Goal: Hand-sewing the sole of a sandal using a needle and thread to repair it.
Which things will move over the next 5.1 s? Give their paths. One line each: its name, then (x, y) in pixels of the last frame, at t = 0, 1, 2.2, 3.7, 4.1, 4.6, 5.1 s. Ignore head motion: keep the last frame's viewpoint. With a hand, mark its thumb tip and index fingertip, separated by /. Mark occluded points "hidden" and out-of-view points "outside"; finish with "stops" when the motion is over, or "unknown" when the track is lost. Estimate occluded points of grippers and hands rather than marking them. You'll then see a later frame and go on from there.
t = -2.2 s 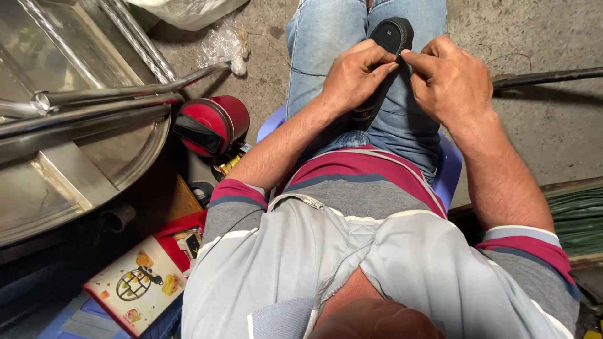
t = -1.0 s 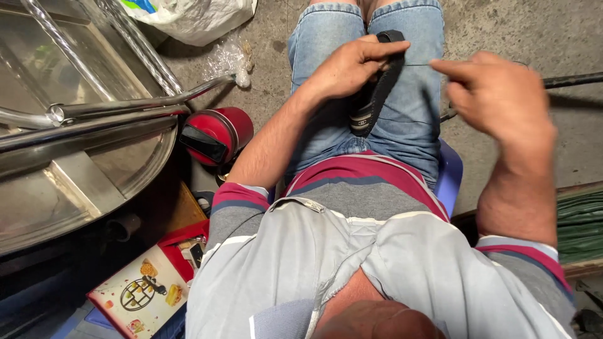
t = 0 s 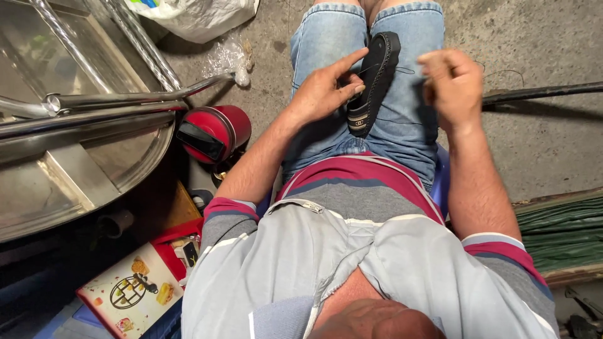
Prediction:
black sandal: (374, 85) (366, 75) (372, 90) (376, 87) stops
brass-handled sewing awl: (411, 80) (388, 88) (429, 75) (393, 63) (399, 61) hidden hidden
black thread: (405, 70) hidden (394, 79) (310, 46) hidden hidden hidden
left hand: (360, 88)/(366, 50) (370, 88)/(378, 48) (370, 79)/(378, 51) (383, 72)/(382, 66) (394, 70)/(391, 67) (383, 65)/(388, 66) (386, 67)/(409, 51)
right hand: (425, 59)/(423, 61) (372, 86)/(372, 76) (403, 74)/(403, 72) (416, 77)/(399, 59) (415, 70)/(403, 56) (408, 71)/(399, 62) (437, 83)/(423, 63)

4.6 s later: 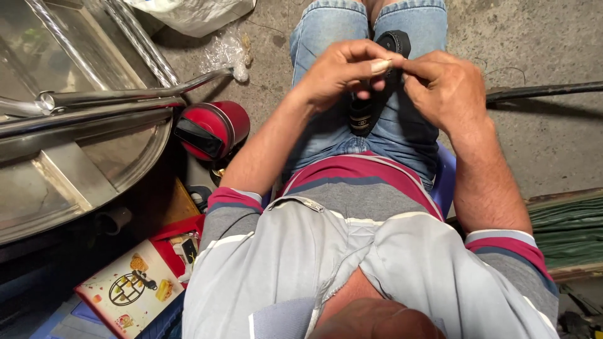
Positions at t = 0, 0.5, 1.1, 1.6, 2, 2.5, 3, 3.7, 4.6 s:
brass-handled sewing awl: hidden hidden hidden (436, 69) (434, 69) (428, 71) (422, 72) (433, 67) (395, 61)
black thread: hidden hidden hidden (404, 67) (417, 59) (434, 50) (397, 75) (399, 71) hidden
left hand: (385, 67)/(389, 68) (387, 68)/(410, 52) (372, 74)/(379, 49) (371, 79)/(379, 58) (364, 80)/(372, 58) (355, 61)/(367, 46) (360, 81)/(364, 81) (374, 67)/(388, 57) (375, 69)/(372, 55)
right hand: (410, 73)/(401, 63) (439, 84)/(424, 64) (441, 51)/(446, 55) (410, 66)/(414, 69) (412, 68)/(411, 81) (480, 41)/(500, 48) (412, 69)/(412, 59) (408, 68)/(409, 66) (419, 74)/(399, 58)

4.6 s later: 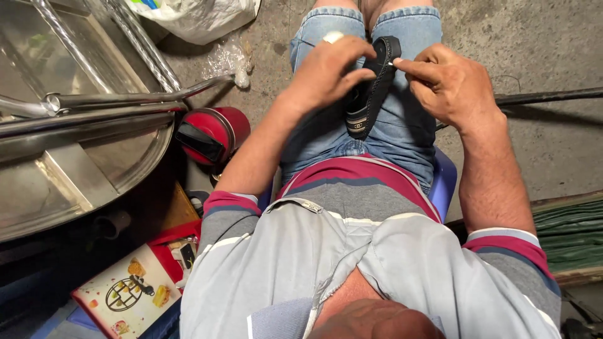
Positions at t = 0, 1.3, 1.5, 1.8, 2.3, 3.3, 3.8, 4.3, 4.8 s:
brass-handled sewing awl: (394, 64) (396, 60) (396, 57) (409, 52) (394, 59) (393, 54) (396, 58) (395, 64) (440, 73)
left hand: (374, 71)/(371, 57) (380, 54)/(385, 50) (373, 67)/(396, 47) (371, 58)/(381, 37) (379, 67)/(375, 57) (381, 64)/(370, 55) (378, 68)/(386, 52) (376, 62)/(393, 39) (385, 59)/(401, 43)
right hand: (416, 77)/(398, 61) (402, 70)/(398, 59) (405, 71)/(400, 56) (425, 67)/(413, 50) (414, 70)/(397, 55) (400, 59)/(398, 53) (405, 68)/(400, 58) (402, 70)/(398, 60) (417, 77)/(422, 52)

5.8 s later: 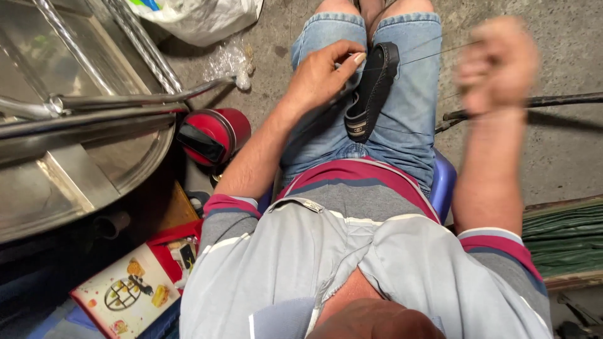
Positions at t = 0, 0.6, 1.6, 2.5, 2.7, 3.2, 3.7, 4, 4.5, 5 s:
black sandal: (372, 92) (377, 96) (382, 78) (376, 89) (381, 86) (391, 76) (387, 76) (385, 81) (391, 85) (380, 84)
brass-handled sewing awl: (423, 79) (421, 72) (421, 94) (404, 87) (395, 86) (404, 79) (399, 81) (400, 88) (416, 89) (433, 89)
black thread: (429, 57) hidden hidden (332, 75) (321, 52) (319, 43) (319, 43) hidden hidden hidden
left hand: (362, 57)/(367, 56) (358, 78)/(369, 87) (379, 97)/(379, 72) (310, 72)/(306, 71) (377, 98)/(375, 82) (397, 87)/(396, 84) (388, 91)/(387, 87) (381, 93)/(382, 92) (387, 88)/(411, 67) (375, 88)/(390, 57)
right hand: (410, 59)/(412, 55) (403, 70)/(402, 68) (400, 90)/(401, 89) (418, 103)/(409, 86) (413, 100)/(399, 84) (420, 91)/(408, 74) (411, 84)/(404, 78) (405, 88)/(400, 82) (431, 100)/(417, 80) (415, 84)/(417, 87)

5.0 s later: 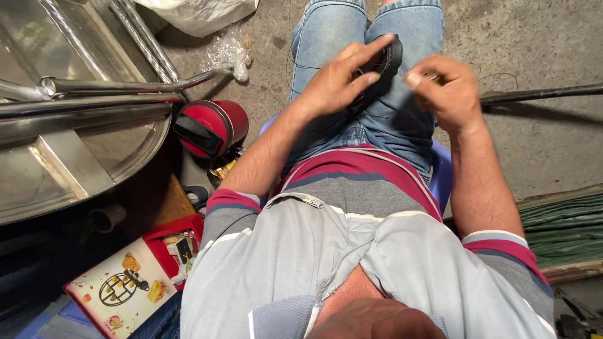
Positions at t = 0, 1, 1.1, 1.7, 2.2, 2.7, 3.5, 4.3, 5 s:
brass-handled sewing awl: (432, 77) (447, 78) (424, 77) (427, 83) (400, 71) (397, 68) (400, 69) (417, 68) (434, 66)
black thread: hidden (407, 78) (406, 78) (399, 79) (325, 55) (317, 36) (308, 66) (424, 64) (408, 68)
left hand: (375, 76)/(391, 43) (357, 87)/(366, 83) (357, 90)/(366, 97) (372, 79)/(382, 64) (245, 36)/(241, 39) (385, 78)/(381, 69) (375, 85)/(376, 84) (393, 68)/(410, 51) (372, 85)/(384, 49)
right hand: (415, 72)/(416, 76) (446, 73)/(451, 43) (406, 74)/(406, 66) (404, 85)/(405, 84) (420, 84)/(406, 68) (421, 79)/(401, 64) (412, 74)/(406, 66) (450, 82)/(444, 60) (417, 62)/(412, 78)

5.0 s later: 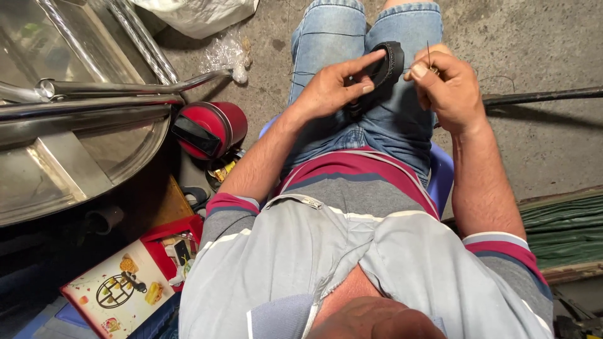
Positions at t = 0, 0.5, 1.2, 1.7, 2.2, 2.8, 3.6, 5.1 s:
black sandal: (381, 77) (379, 83) (381, 78) (382, 80) (385, 81) (375, 78) (390, 65) (388, 71)
brass-handled sewing awl: (432, 70) (430, 72) (427, 75) (439, 72) (437, 79) (406, 67) stops
black thread: (405, 72) (422, 62) hidden hidden hidden (318, 61) (314, 58) hidden
left hand: (370, 88)/(382, 53) (375, 73)/(387, 50) (398, 58)/(398, 57) (368, 95)/(380, 103) (376, 84)/(392, 66) (216, 3)/outside (397, 76)/(397, 74) (375, 64)/(388, 39)
right hand: (415, 66)/(409, 81) (457, 42)/(467, 60) (407, 78)/(409, 64) (420, 71)/(418, 71) (414, 79)/(413, 79) (428, 81)/(411, 67) (418, 72)/(407, 66) (414, 76)/(406, 64)

